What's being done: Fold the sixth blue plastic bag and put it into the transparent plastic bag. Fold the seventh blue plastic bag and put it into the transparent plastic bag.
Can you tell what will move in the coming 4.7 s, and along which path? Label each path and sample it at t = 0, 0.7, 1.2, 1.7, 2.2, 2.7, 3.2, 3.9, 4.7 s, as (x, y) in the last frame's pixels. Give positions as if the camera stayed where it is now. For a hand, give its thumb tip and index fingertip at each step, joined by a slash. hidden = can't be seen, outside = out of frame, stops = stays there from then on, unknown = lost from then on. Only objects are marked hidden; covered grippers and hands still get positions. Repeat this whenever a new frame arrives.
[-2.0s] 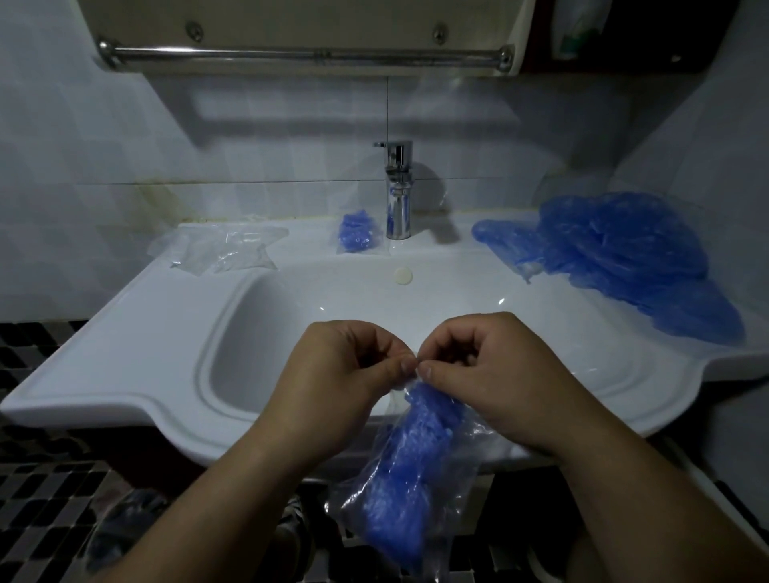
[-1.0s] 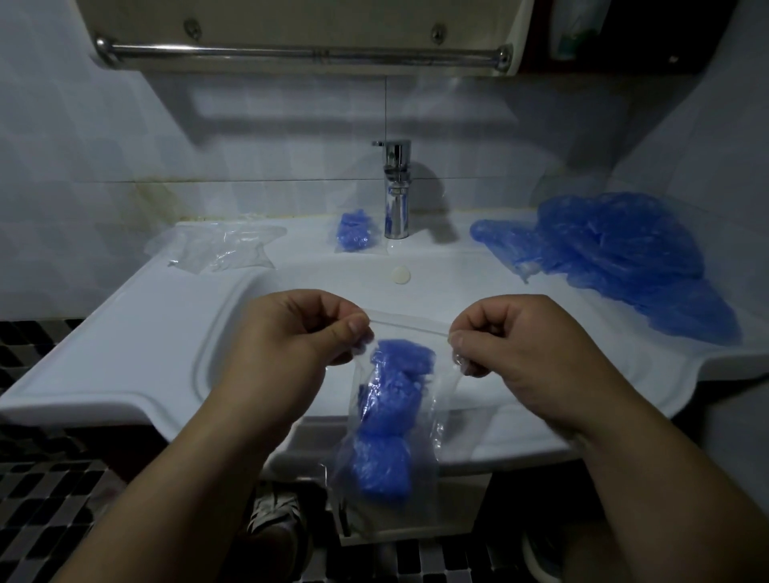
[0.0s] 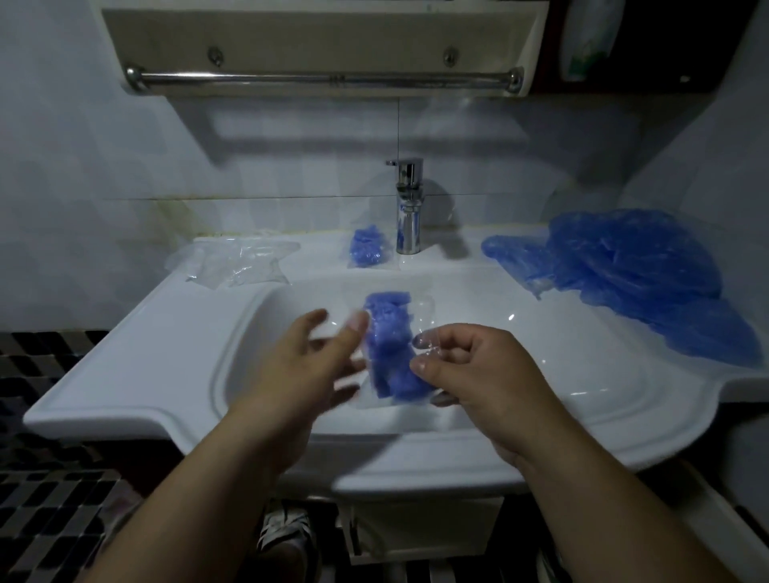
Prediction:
clear zip bag filled with folded blue bags: (392, 349) (324, 244) stops
blue plastic bag: (634, 252) (634, 252) (634, 252) (634, 252) (655, 247) (649, 145) (492, 291) (458, 320) (499, 396)
left hand: (370, 324)/(347, 312) (323, 265)/(316, 255) (329, 231)/(309, 208) (547, 283)/(562, 268) (624, 281)/(648, 263) (620, 168)/(620, 149) (415, 327)/(396, 324) (386, 321)/(395, 330) (390, 323)/(400, 302)
right hand: (413, 362)/(413, 347) (429, 309)/(428, 292) (464, 308)/(462, 294) (595, 328)/(614, 338) (600, 327)/(593, 317) (599, 291)/(585, 300) (536, 299)/(518, 284) (566, 278)/(511, 281) (540, 360)/(521, 352)

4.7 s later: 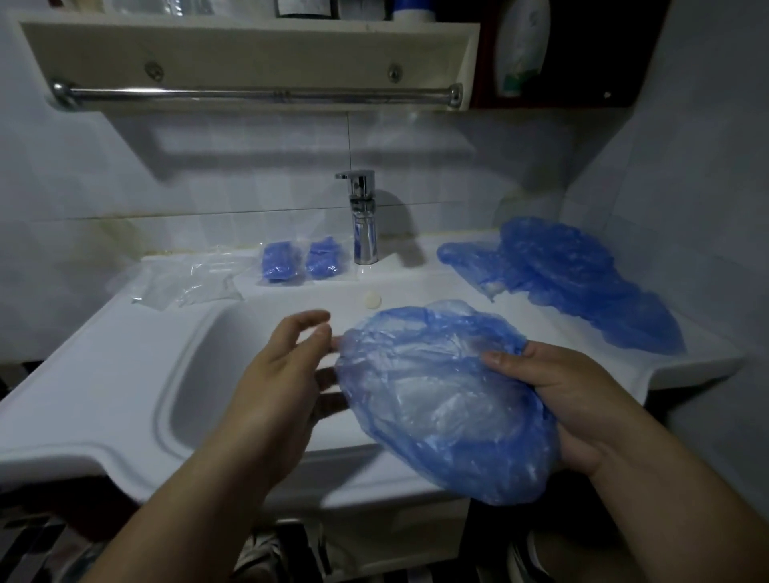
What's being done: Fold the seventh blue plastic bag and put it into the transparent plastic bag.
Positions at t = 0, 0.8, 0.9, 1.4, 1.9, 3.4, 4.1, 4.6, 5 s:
blue plastic bag: (447, 399) (459, 478) (456, 469) (430, 424) (424, 437) (498, 406) (425, 455) (454, 448) (442, 442)
left hand: (337, 335)/(347, 314) (392, 495)/(417, 481) (395, 484)/(411, 481) (369, 411)/(373, 362) (393, 383)/(392, 353) (434, 480)/(439, 456) (442, 504)/(414, 410) (431, 487)/(422, 468) (399, 467)/(398, 441)
right hand: (481, 362)/(465, 355) (515, 450)/(481, 441) (516, 467)/(473, 443) (490, 390)/(483, 402) (472, 373)/(467, 357) (367, 452)/(354, 405) (457, 433)/(432, 408) (480, 477)/(453, 403) (493, 448)/(488, 436)

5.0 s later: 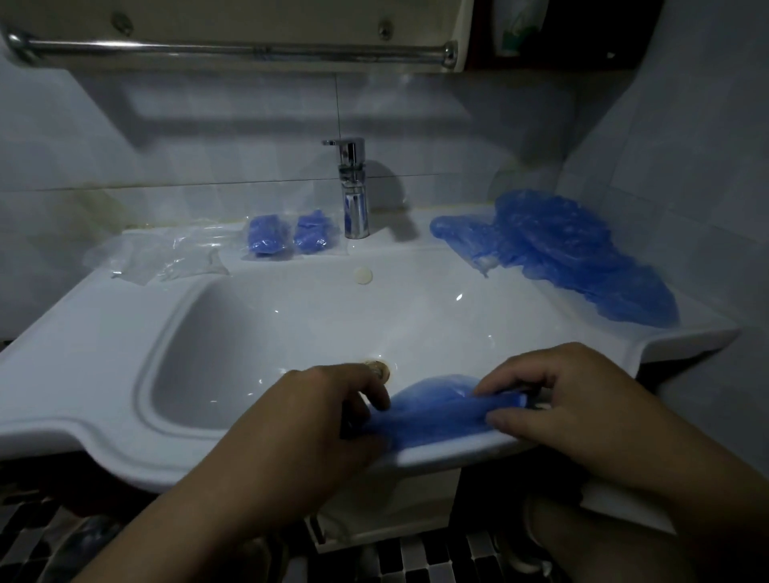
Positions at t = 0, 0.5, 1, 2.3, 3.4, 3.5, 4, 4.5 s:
blue plastic bag: (430, 415) (412, 412) (432, 418) (430, 429) (406, 417) (400, 419) (405, 415) (427, 412)
left hand: (386, 439)/(385, 414) (359, 383)/(346, 363) (464, 456)/(430, 358) (415, 500)/(415, 458) (374, 388)/(374, 379) (367, 388)/(361, 381) (384, 416)/(392, 380) (438, 500)/(430, 376)
right hand: (483, 420)/(478, 408) (476, 369)/(465, 368) (474, 364)/(464, 339) (440, 489)/(404, 375) (436, 376)/(440, 384) (433, 377)/(439, 384) (432, 380)/(433, 384) (425, 387)/(426, 374)

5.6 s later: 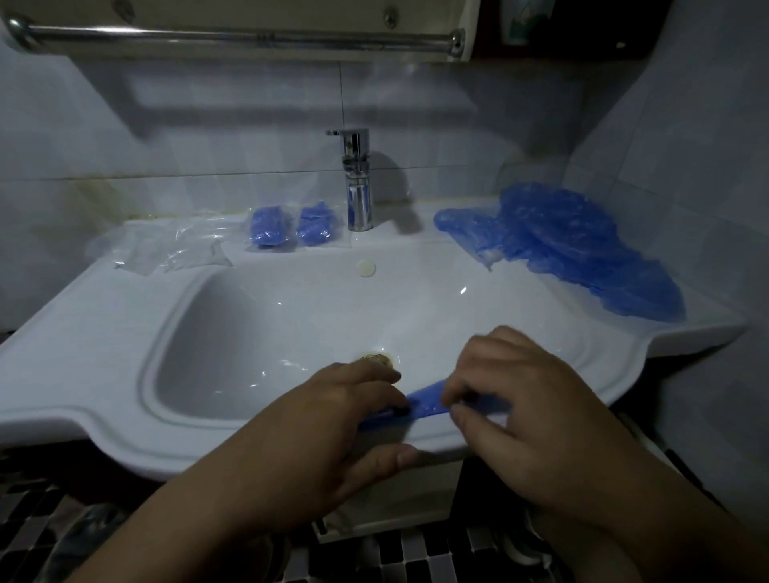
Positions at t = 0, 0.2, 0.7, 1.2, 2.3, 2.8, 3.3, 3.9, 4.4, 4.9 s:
blue plastic bag: (421, 403) (407, 409) (405, 451) (415, 425) (414, 403) (416, 411) (413, 408) (413, 406) (406, 400) (409, 402)
left hand: (423, 460)/(421, 406) (431, 444)/(424, 413) (404, 428)/(418, 413) (423, 416)/(422, 426) (425, 436)/(427, 427) (408, 429)/(423, 427) (417, 416)/(428, 394) (396, 449)/(421, 443) (418, 424)/(410, 425) (424, 421)/(415, 404)
right hand: (448, 407)/(446, 413) (443, 407)/(429, 410) (429, 491)/(410, 453) (422, 463)/(436, 463) (427, 439)/(438, 453) (421, 478)/(410, 440) (424, 425)/(429, 420) (434, 429)/(431, 437) (411, 416)/(416, 425) (411, 421)/(430, 440)

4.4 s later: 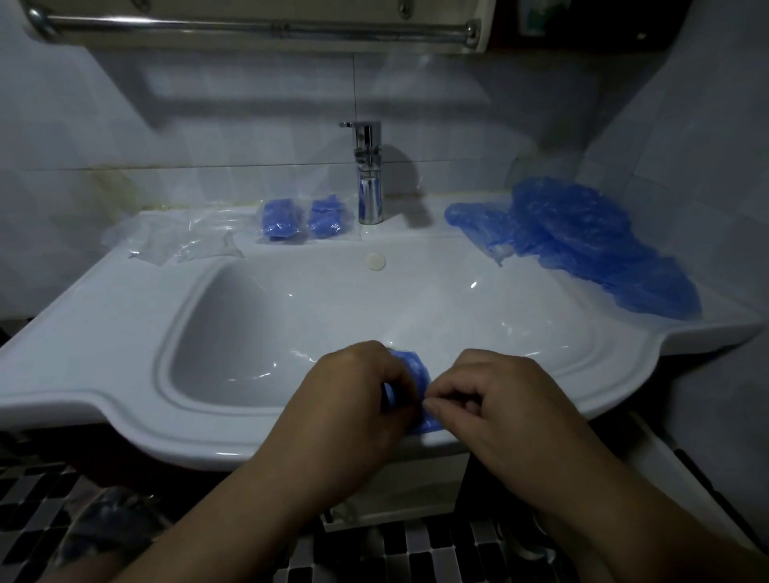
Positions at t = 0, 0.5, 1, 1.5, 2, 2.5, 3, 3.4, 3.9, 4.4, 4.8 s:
blue plastic bag: (417, 392) (420, 393) (421, 397) (418, 403) (419, 417) (409, 406) (387, 370) (340, 318) (337, 304) (343, 300) (409, 271)
clear plastic zip bag: (190, 237) (190, 237) (190, 237) (190, 237) (190, 237) (190, 237) (190, 237) (190, 237) (190, 237) (190, 220) (316, 278)
left hand: (429, 415)/(420, 416) (436, 412)/(426, 395) (441, 407)/(427, 406) (421, 383)/(404, 407) (432, 448)/(414, 418) (404, 381)/(393, 389) (394, 375)/(382, 377) (323, 319)/(333, 329) (231, 273)/(224, 237) (207, 231)/(183, 211) (265, 267)/(239, 244)
right hand: (421, 407)/(427, 416) (423, 412)/(441, 431) (416, 433)/(414, 408) (424, 400)/(426, 395) (409, 447)/(411, 415) (397, 392)/(392, 389) (382, 366)/(379, 364) (339, 312)/(337, 301) (339, 298)/(334, 294) (345, 295)/(342, 290) (416, 269)/(411, 253)

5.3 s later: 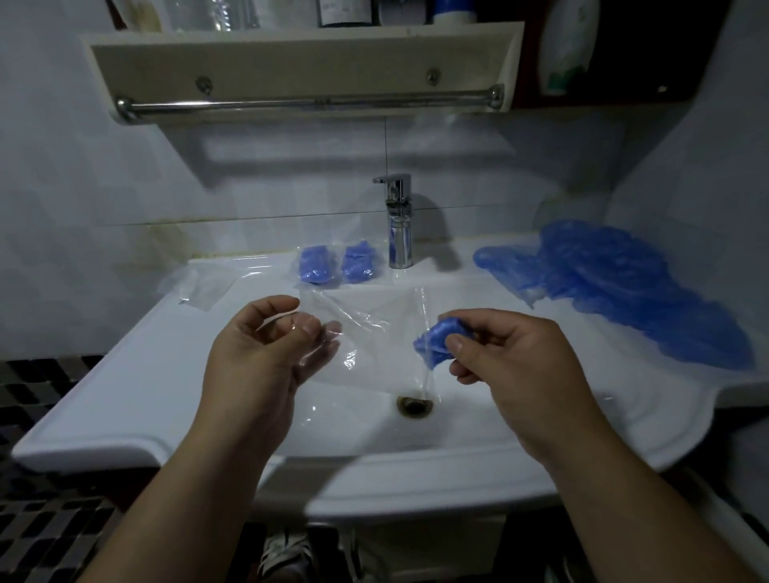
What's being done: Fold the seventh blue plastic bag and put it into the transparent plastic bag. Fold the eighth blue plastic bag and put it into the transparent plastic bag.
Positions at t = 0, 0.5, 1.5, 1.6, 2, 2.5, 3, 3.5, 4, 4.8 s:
blue plastic bag: (440, 341) (405, 384) (369, 332) (363, 339) (363, 347) (359, 323) (365, 320) (202, 326) (201, 334) (199, 347)
clear plastic zip bag: (367, 338) (379, 352) (365, 341) (361, 345) (361, 346) (362, 338) (371, 350) (237, 316) (206, 340) (206, 340)
left hand: (317, 322)/(298, 301) (330, 309)/(309, 289) (408, 371)/(412, 363) (411, 377)/(416, 363) (384, 347)/(387, 336) (395, 357)/(401, 350) (382, 344)/(391, 337) (228, 341)/(196, 325) (187, 348)/(108, 301) (466, 315)/(439, 261)
right hand: (449, 339)/(438, 316) (408, 382)/(408, 370) (425, 371)/(416, 282) (418, 374)/(390, 312) (412, 368)/(387, 335) (416, 372)/(393, 305) (409, 380)/(392, 317) (403, 370)/(384, 343) (388, 376)/(373, 357) (590, 294)/(594, 283)

